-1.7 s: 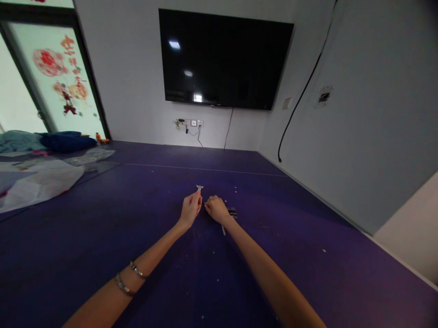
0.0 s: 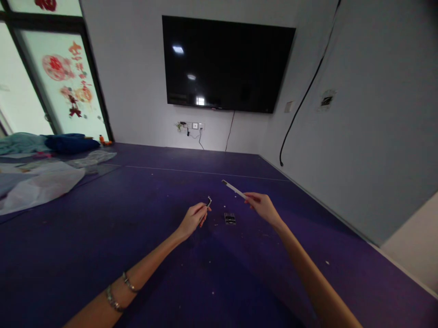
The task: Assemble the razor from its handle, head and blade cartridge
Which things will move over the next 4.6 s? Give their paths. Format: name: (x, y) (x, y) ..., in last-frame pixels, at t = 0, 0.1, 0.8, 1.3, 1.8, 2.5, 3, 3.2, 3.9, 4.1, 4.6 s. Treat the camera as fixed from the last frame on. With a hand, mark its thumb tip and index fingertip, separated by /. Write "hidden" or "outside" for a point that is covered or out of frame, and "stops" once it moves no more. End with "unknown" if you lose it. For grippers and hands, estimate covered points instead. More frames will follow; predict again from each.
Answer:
black and silver razor handle: (207, 208) (206, 216) (211, 206) (214, 212) (216, 214) stops
white toothbrush: (239, 192) (242, 190) (240, 196) (235, 201) (239, 202) (241, 203) (238, 205) stops
left hand: (208, 207)/(211, 211) (212, 209)/(213, 211) (216, 211)/(211, 210) (218, 216)/(212, 215) (221, 218)/(214, 217) stops
right hand: (246, 198)/(242, 195) (250, 195)/(246, 192) (251, 201)/(245, 199) (245, 204)/(241, 204) (248, 205)/(244, 205) (251, 206)/(247, 206) stops

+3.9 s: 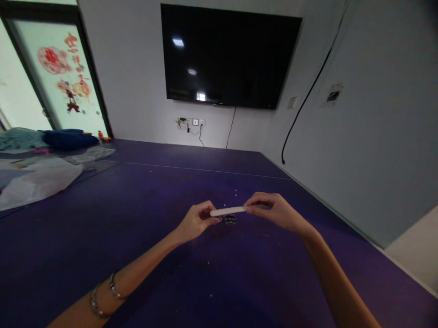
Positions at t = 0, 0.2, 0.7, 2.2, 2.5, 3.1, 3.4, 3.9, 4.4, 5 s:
black and silver razor handle: (216, 217) (216, 215) (216, 215) (214, 212) (214, 214) (214, 214) (215, 216) (215, 215) (212, 210) (211, 205)
white toothbrush: (237, 210) (240, 205) (239, 207) (241, 208) (241, 207) (240, 208) (237, 208) (238, 205) (254, 179) (238, 197)
left hand: (221, 221)/(217, 218) (222, 221)/(216, 219) (221, 221)/(216, 218) (221, 219)/(216, 217) (220, 220)/(214, 218) (221, 220)/(214, 218) (221, 221)/(215, 219) (220, 221)/(215, 219) (217, 213)/(213, 213) (215, 208)/(215, 209)
right hand: (249, 208)/(246, 208) (250, 207)/(246, 207) (249, 208)/(246, 208) (247, 210)/(245, 209) (248, 210)/(245, 209) (248, 209)/(244, 209) (247, 208)/(243, 208) (249, 207)/(245, 206) (259, 186)/(252, 187) (238, 199)/(237, 202)

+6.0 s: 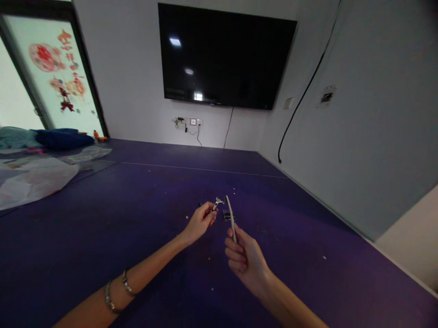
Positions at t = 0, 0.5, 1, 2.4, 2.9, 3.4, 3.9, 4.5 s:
black and silver razor handle: (214, 208) (215, 210) (215, 210) (213, 215) (216, 210) (215, 210) (216, 211) (219, 226)
white toothbrush: (232, 220) (232, 222) (231, 230) (245, 217) (250, 194) (237, 211) stops
left hand: (217, 211)/(217, 213) (218, 213)/(218, 214) (220, 214)/(219, 215) (220, 212)/(219, 211) (218, 212)/(220, 210) (216, 211)/(220, 213) (217, 212)/(221, 215) (224, 216)/(226, 221)
right hand: (231, 227)/(231, 238) (231, 229)/(232, 240) (232, 233)/(232, 244) (245, 223)/(241, 229) (252, 199)/(247, 201) (239, 209)/(242, 218) (239, 210)/(242, 220) (238, 209)/(241, 216)

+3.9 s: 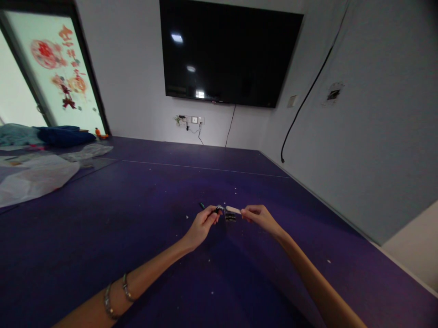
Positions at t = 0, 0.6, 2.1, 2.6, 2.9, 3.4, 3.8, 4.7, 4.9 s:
black and silver razor handle: (216, 211) (220, 227) (216, 212) (216, 211) (215, 212) stops
white toothbrush: (240, 212) (237, 210) (238, 208) (240, 207) (238, 209) (227, 214) (223, 223) (220, 226) (224, 223)
right hand: (240, 211)/(243, 221) (240, 210)/(242, 217) (240, 207)/(239, 211) (242, 206)/(242, 214) (241, 209)/(243, 219) (229, 214)/(226, 221) (223, 230)/(220, 239) stops

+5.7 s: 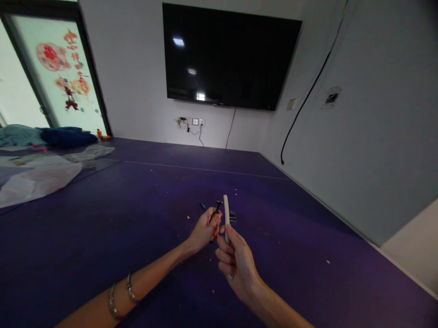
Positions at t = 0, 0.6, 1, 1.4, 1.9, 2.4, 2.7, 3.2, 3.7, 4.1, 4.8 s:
black and silver razor handle: (215, 218) (209, 221) (211, 224) (212, 226) (213, 229) (213, 228) (214, 227) (215, 228) (215, 219) (210, 211) (211, 213)
white toothbrush: (227, 220) (235, 192) (226, 201) (228, 203) (228, 205) (230, 206) (233, 205) (234, 203) (239, 193) (236, 214) (225, 236)
left hand: (222, 213)/(220, 216) (215, 211)/(214, 214) (218, 213)/(215, 217) (218, 215)/(215, 218) (220, 217)/(218, 220) (219, 217)/(218, 220) (220, 217)/(219, 219) (222, 216)/(220, 220) (222, 211)/(221, 213) (217, 205)/(217, 205) (218, 207)/(218, 208)
right hand: (227, 228)/(223, 238) (236, 196)/(231, 198) (229, 204)/(228, 210) (230, 206)/(228, 211) (230, 207)/(228, 210) (233, 207)/(229, 209) (234, 207)/(231, 209) (235, 205)/(232, 208) (239, 199)/(236, 196) (234, 205)/(237, 217) (223, 224)/(225, 229)

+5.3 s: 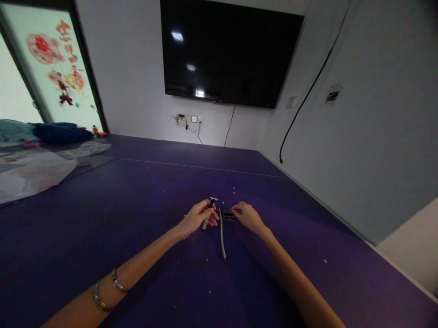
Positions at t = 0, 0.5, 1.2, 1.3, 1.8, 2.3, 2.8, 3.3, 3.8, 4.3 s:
black and silver razor handle: (207, 215) (208, 217) (208, 217) (208, 217) (207, 216) (209, 215) (215, 221) stops
razor blade cartridge with green strip: (229, 213) (227, 214) (227, 207) (227, 206) (226, 203) (223, 199) (220, 201) (217, 202) stops
left hand: (216, 209)/(215, 209) (217, 211)/(216, 212) (216, 212)/(216, 212) (216, 211)/(216, 212) (215, 210)/(215, 211) (213, 211)/(214, 211) (222, 222)/(215, 219) stops
right hand: (234, 210)/(231, 212) (230, 215)/(227, 214) (231, 208)/(227, 208) (232, 208)/(226, 207) (232, 207)/(224, 204) (231, 203)/(224, 200) (228, 204)/(221, 202) (225, 205)/(219, 204) stops

